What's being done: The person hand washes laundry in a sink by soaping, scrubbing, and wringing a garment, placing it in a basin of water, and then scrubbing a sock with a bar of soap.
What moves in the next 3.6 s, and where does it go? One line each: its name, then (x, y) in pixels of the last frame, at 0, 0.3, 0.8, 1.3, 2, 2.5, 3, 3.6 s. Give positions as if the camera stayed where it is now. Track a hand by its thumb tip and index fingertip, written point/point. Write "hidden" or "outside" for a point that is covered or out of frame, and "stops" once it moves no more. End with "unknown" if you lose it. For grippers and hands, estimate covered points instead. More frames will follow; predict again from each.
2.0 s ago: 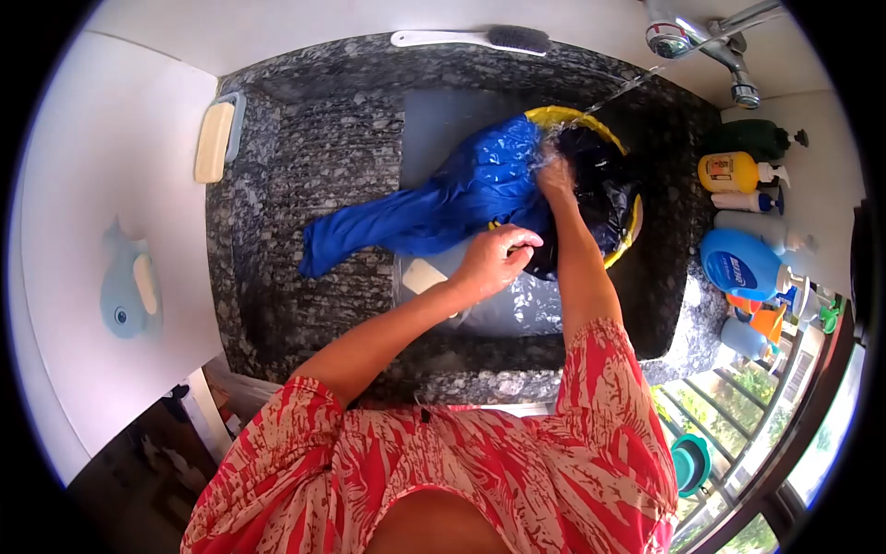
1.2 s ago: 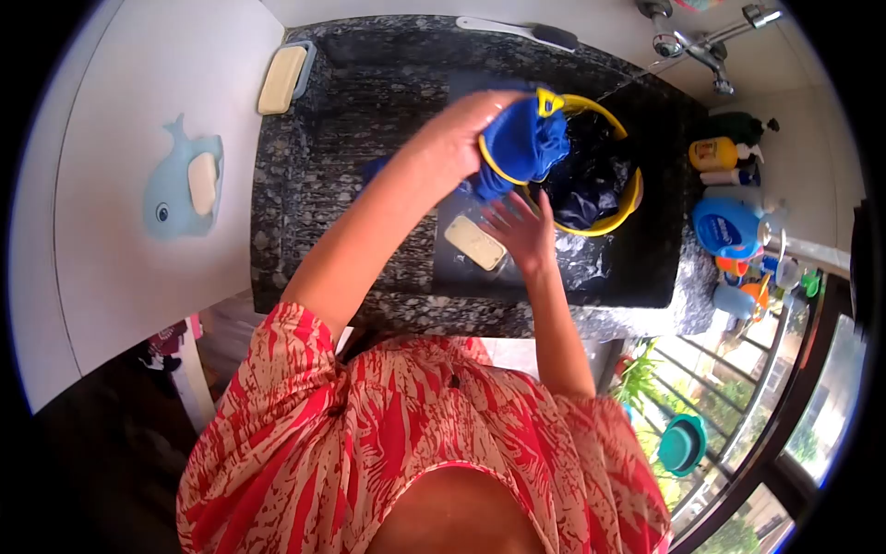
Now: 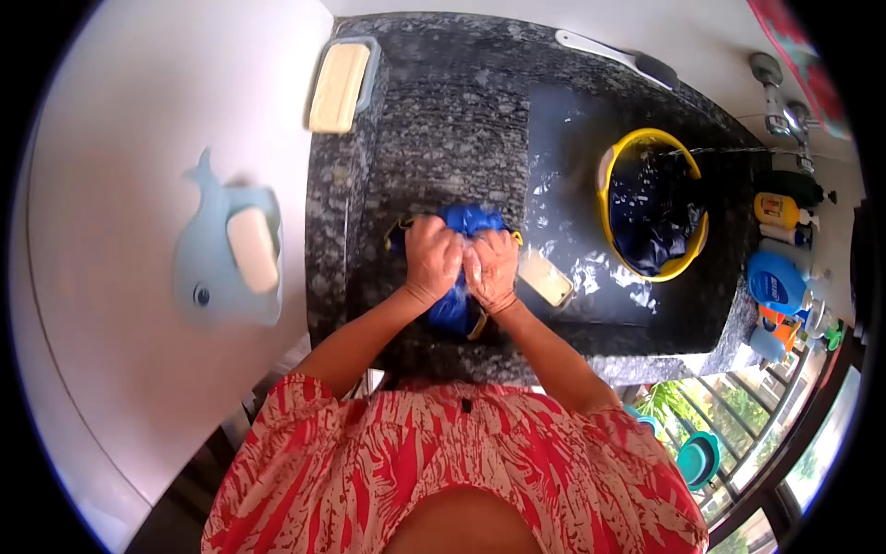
blue garment with yellow trim: (460, 263) (454, 216) (453, 221) (449, 230) (455, 251) (446, 236) (442, 226) (646, 199)
left hand: (459, 222)/(453, 224) (463, 131)/(456, 130) (451, 130)/(446, 142) (445, 148)/(436, 154) (449, 206)/(439, 198) (444, 203)/(441, 203) (416, 175)/(401, 165) (605, 203)/(604, 175)
right hand: (464, 233)/(468, 228) (476, 129)/(489, 128) (468, 133)/(476, 128) (466, 143)/(474, 146) (462, 211)/(473, 185) (458, 203)/(459, 200) (468, 189)/(463, 196) (698, 205)/(686, 193)

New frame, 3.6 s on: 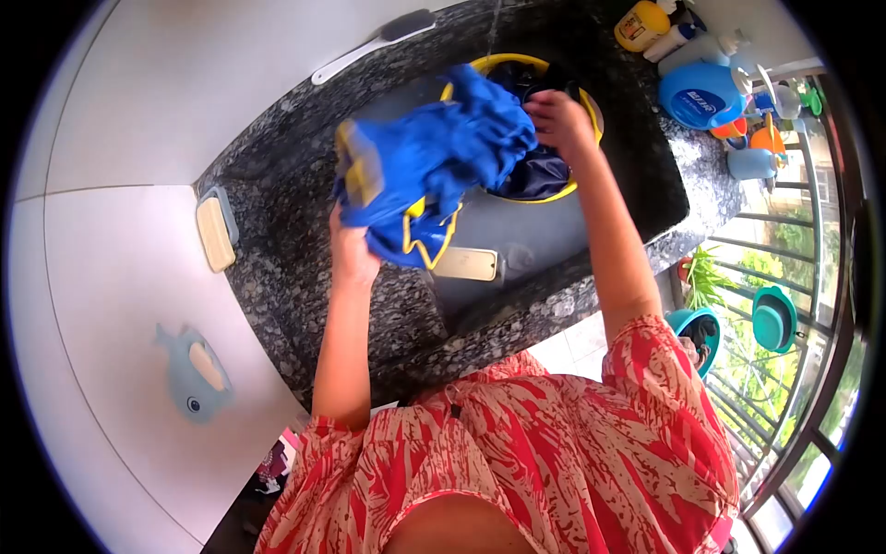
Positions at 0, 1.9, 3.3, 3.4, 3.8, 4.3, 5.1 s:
blue garment with yellow trim: (429, 155) (314, 224) (348, 288) (348, 282) (354, 313) (360, 320) (345, 276)
left hand: (373, 199)/(372, 173) (343, 291)/(316, 265) (326, 246)/(328, 247) (313, 220)/(315, 223) (326, 265)/(329, 270) (337, 284)/(334, 285) (343, 268)/(342, 270)
right hand: (540, 96)/(524, 96) (250, 164)/(253, 146) (326, 242)/(338, 247) (321, 213)/(332, 217) (329, 264)/(337, 260) (337, 289)/(345, 289) (349, 266)/(344, 257)

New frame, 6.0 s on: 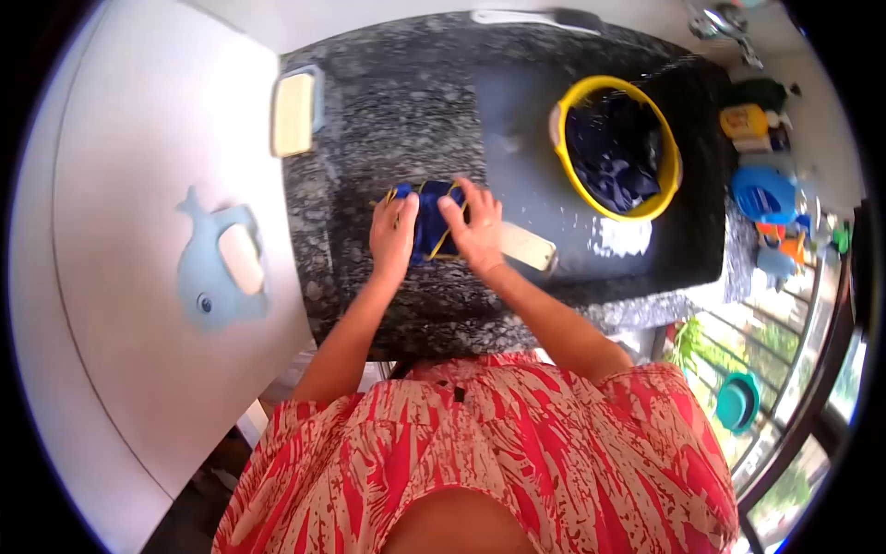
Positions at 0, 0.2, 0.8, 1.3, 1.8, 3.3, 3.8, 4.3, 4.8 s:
blue garment with yellow trim: (431, 219) (465, 209) (474, 217) (694, 145) (633, 131) (620, 132) (630, 130) (628, 140) (628, 140)
left hand: (414, 200)/(414, 208) (448, 218)/(440, 216) (435, 178)/(431, 182) (624, 118)/(627, 112) (607, 156)/(600, 118) (609, 159)/(611, 123) (602, 134)/(605, 129) (515, 138)/(513, 137) (519, 137)/(523, 127)
right hand: (445, 205)/(460, 179) (462, 215)/(471, 195) (463, 172)/(463, 173) (686, 100)/(680, 89) (615, 134)/(620, 113) (605, 116)/(603, 116) (612, 137)/(618, 116) (551, 202)/(549, 199) (553, 150)/(539, 150)

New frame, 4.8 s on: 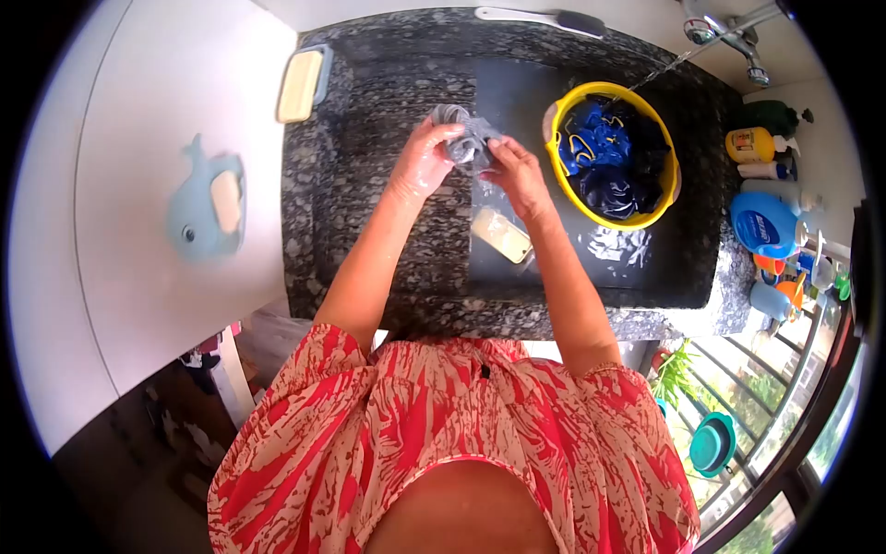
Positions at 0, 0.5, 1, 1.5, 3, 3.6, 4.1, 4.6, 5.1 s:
gray sock: (467, 138) (402, 163) (364, 164) (371, 191) (395, 189) (387, 180) stops
gray sock: hidden hidden hidden hidden hidden (513, 233) (469, 191) (453, 218) (432, 185)
left hand: (453, 124)/(461, 116) (402, 157)/(403, 150) (337, 130)/(352, 129) (346, 136)/(358, 133) (388, 202)/(383, 201) (477, 214)/(473, 197) (411, 171)/(414, 167) (412, 225)/(402, 210) (405, 214)/(394, 197)
right hand: (500, 141)/(490, 141) (509, 94)/(510, 93) (508, 99)/(509, 96) (498, 142)/(504, 134) (544, 206)/(542, 198) (511, 224)/(505, 226) (536, 165)/(533, 159) (490, 172)/(488, 165) (439, 135)/(441, 134)

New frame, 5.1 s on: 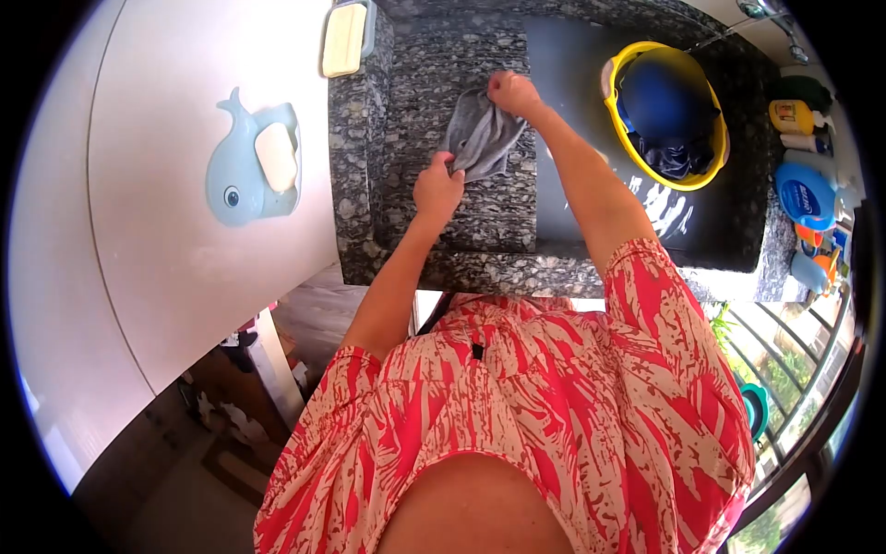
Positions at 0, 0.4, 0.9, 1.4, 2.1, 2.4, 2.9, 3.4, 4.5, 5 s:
gray sock: (464, 118) (464, 118) (475, 110) (450, 101) (501, 130) (474, 118) (457, 131) hidden (465, 125) (465, 125)
gray sock: (490, 140) (512, 156) (502, 147) stops
large yellow soap bar: (343, 39) (343, 39) (343, 39) (343, 39) (343, 39) (343, 39) (343, 39) (348, 29) (479, 37) (500, 94)
left hand: (462, 171)/(447, 154) (481, 198)/(472, 187) (452, 156)/(448, 147) (386, 126)/(397, 119) (477, 183)/(475, 155) (488, 194)/(486, 163) (501, 208)/(492, 169) (493, 207)/(493, 168) (486, 190)/(487, 159) (485, 209)/(487, 175)
right hand: (491, 91)/(492, 90) (518, 110)/(517, 105) (494, 97)/(485, 92) (487, 76)/(486, 76) (508, 121)/(511, 104) (486, 93)/(487, 77) (473, 132)/(470, 108) (323, 44)/(362, 1) (481, 21)/(455, 29) (494, 117)/(495, 78)

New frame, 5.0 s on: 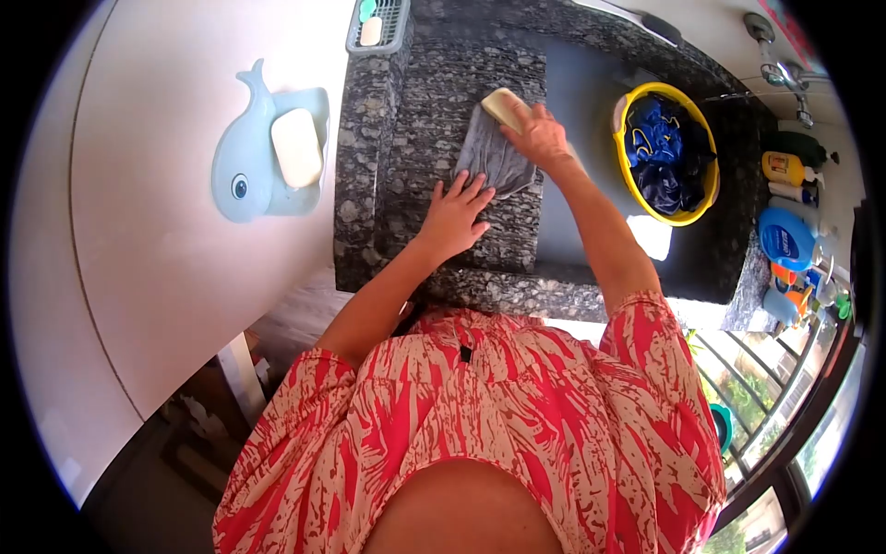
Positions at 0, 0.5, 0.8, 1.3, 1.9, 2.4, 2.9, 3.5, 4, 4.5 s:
gray sock: (479, 145) (479, 145) (479, 145) (479, 145) (479, 145) (497, 158) (531, 96) (473, 160) stops
gray sock: (511, 166) (511, 166) (511, 166) (511, 166) (511, 166) (523, 161) (542, 106) (509, 174) stops
large yellow soap bar: (509, 112) (516, 128) (519, 124) (518, 105) (552, 107) (597, 163) (590, 108) (497, 110) (516, 129) (503, 167)
left hand: (484, 225)/(490, 191) (485, 224)/(491, 190) (485, 224)/(492, 190) (484, 225)/(491, 191) (484, 197)/(491, 172) (509, 117)/(509, 108) (511, 136)/(515, 132) (477, 220)/(496, 199) (471, 226)/(490, 209) (465, 217)/(483, 207)
right hand: (503, 135)/(509, 97) (523, 134)/(509, 120) (540, 114)/(507, 107) (511, 128)/(503, 100) (549, 116)/(556, 101) (619, 164)/(588, 151) (608, 113)/(580, 101) (494, 131)/(491, 100) (507, 158)/(508, 125) (502, 194)/(495, 160)

